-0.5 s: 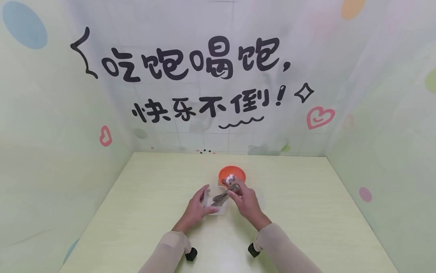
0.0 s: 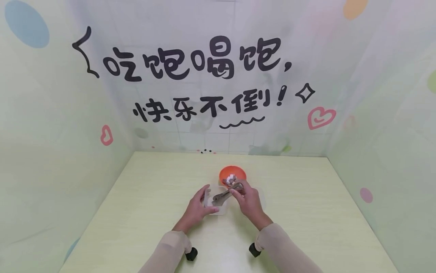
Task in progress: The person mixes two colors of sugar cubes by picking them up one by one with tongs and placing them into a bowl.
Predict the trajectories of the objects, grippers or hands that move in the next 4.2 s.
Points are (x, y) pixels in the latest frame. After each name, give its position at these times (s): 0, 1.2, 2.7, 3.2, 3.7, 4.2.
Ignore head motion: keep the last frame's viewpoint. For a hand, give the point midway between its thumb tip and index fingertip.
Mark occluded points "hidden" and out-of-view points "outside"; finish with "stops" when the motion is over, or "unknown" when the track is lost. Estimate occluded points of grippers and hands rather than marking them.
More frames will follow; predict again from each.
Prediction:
metal tongs: (227, 193) (238, 180) (250, 176) (253, 177) (262, 177) (269, 179)
brown sugar cube: (215, 203) (219, 186) (234, 179) hidden hidden hidden
right hand: (226, 187) (241, 175) (252, 172) (256, 174) (264, 178) (271, 182)

